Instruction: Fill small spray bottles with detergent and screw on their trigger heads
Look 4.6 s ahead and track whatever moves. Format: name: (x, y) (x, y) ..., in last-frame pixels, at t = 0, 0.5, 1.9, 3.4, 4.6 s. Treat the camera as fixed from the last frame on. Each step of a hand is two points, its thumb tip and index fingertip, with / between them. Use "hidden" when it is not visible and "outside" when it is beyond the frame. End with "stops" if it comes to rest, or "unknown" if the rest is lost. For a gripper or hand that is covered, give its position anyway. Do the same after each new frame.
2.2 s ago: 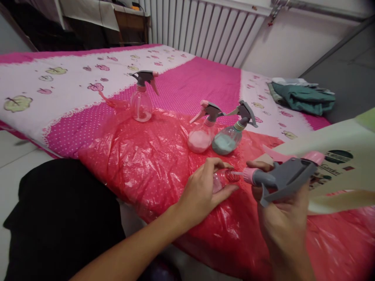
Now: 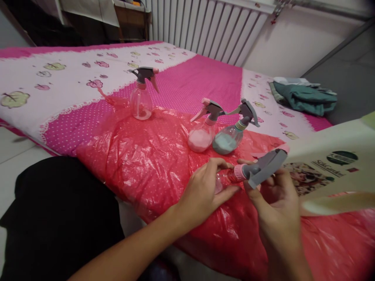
grey and pink trigger spray head: (264, 167) (286, 171) (253, 166) stops
small clear pink spray bottle: (221, 180) (221, 181) (223, 181) (223, 170) (216, 174)
left hand: (241, 187)/(231, 170) (241, 187)/(232, 170) (228, 179)/(235, 167) (238, 170)/(230, 161) (231, 196)/(234, 157)
right hand: (241, 181)/(254, 170) (253, 185)/(270, 172) (229, 169)/(236, 170) (260, 174)/(252, 169) (255, 183)/(251, 174)

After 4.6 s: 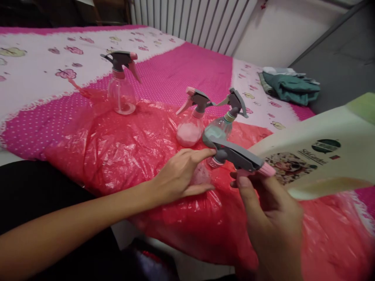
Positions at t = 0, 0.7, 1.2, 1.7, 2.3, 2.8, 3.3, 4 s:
grey and pink trigger spray head: (240, 158) (245, 160) (245, 164) (233, 170) (232, 171) (226, 173) (227, 171) (226, 169)
small clear pink spray bottle: (202, 172) (204, 174) (204, 177) (206, 177) (207, 177) (205, 180) (206, 184) (205, 185)
left hand: (218, 193)/(220, 152) (222, 197)/(217, 154) (223, 197)/(220, 153) (225, 193)/(220, 153) (223, 191)/(224, 158) (221, 190)/(225, 157) (223, 197)/(230, 162) (223, 198)/(231, 163)
right hand: (242, 178)/(238, 169) (240, 183)/(236, 182) (240, 187)/(249, 161) (228, 189)/(236, 157) (231, 186)/(236, 157) (220, 191)/(237, 162) (216, 182)/(240, 161) (211, 184)/(239, 158)

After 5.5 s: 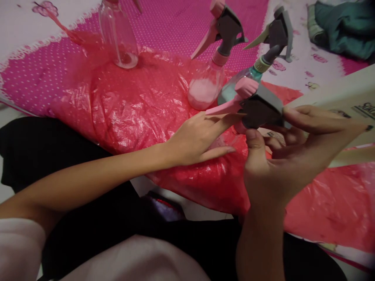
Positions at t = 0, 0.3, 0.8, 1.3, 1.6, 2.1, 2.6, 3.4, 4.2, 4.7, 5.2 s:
grey and pink trigger spray head: (259, 105) (260, 105) (270, 99) (270, 97) (269, 97) (271, 98) (273, 99) (269, 103) (270, 109) (270, 110) (260, 124)
left hand: (235, 151)/(245, 118) (236, 151)/(247, 119) (241, 153)/(246, 109) (240, 154)/(249, 114) (239, 154)/(247, 125) (243, 155)/(248, 121) (243, 154)/(254, 124) (238, 156)/(248, 116) (240, 154)/(250, 111) (236, 145)/(241, 105) (237, 146)/(243, 110)
right hand: (247, 132)/(280, 112) (272, 131)/(283, 118) (270, 133)/(288, 111) (272, 129)/(285, 113) (272, 128)/(288, 110) unknown

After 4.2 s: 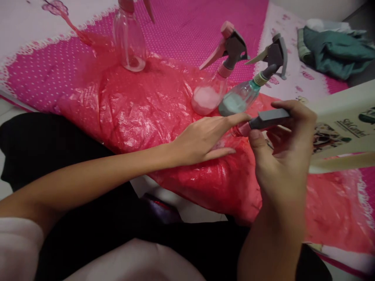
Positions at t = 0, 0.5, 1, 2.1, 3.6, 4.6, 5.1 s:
grey and pink trigger spray head: (270, 119) (270, 120) (265, 131) (261, 126) (265, 109) (263, 102) (259, 110)
left hand: (242, 157)/(251, 119) (238, 148)/(243, 113) (239, 149)/(245, 118) (234, 149)/(248, 118) (241, 157)/(244, 121) (239, 157)/(247, 129) (238, 157)/(248, 127)
right hand: (250, 132)/(272, 102) (245, 132)/(280, 91) (245, 150)/(314, 89) (256, 134)/(253, 103) (243, 123)/(262, 128) (233, 140)/(257, 122) (315, 71)/(251, 95)

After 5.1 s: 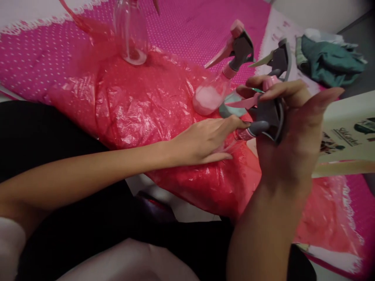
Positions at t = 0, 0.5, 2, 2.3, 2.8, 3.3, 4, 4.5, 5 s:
grey and pink trigger spray head: (268, 113) (270, 115) (271, 128) (267, 128) (268, 130) (276, 137) (263, 105) (267, 103) (275, 111)
left hand: (239, 160)/(251, 130) (235, 157)/(254, 125) (233, 155)/(249, 117) (234, 157)/(256, 120) (231, 152)/(255, 121) (235, 155)/(255, 121) (228, 154)/(241, 119) (232, 155)/(250, 118) (231, 153)/(260, 124)
right hand: (334, 76)/(260, 97) (321, 76)/(269, 93) (249, 140)/(287, 90) (246, 144)/(278, 92) (245, 189)/(255, 133) (276, 154)/(296, 108) (244, 111)/(264, 124) (265, 119)/(253, 105) (297, 117)/(291, 96)

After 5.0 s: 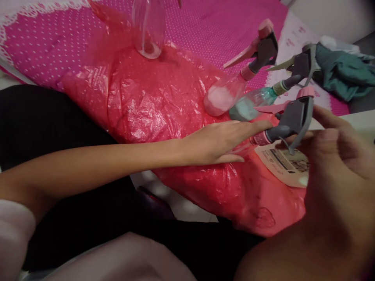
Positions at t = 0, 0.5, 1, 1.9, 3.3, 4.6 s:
grey and pink trigger spray head: (295, 117) (295, 119) (289, 126) (293, 137) (286, 129) (288, 124)
left hand: (242, 156)/(276, 129) (242, 160)/(271, 130) (245, 159)/(268, 123) (249, 158)/(270, 125) (244, 156)/(265, 129) (242, 159)/(257, 137)
right hand: (321, 125)/(314, 102) (309, 135)/(282, 111) (291, 115)/(277, 121) (255, 158)/(246, 163) (256, 128)/(259, 126) (308, 140)/(351, 109)

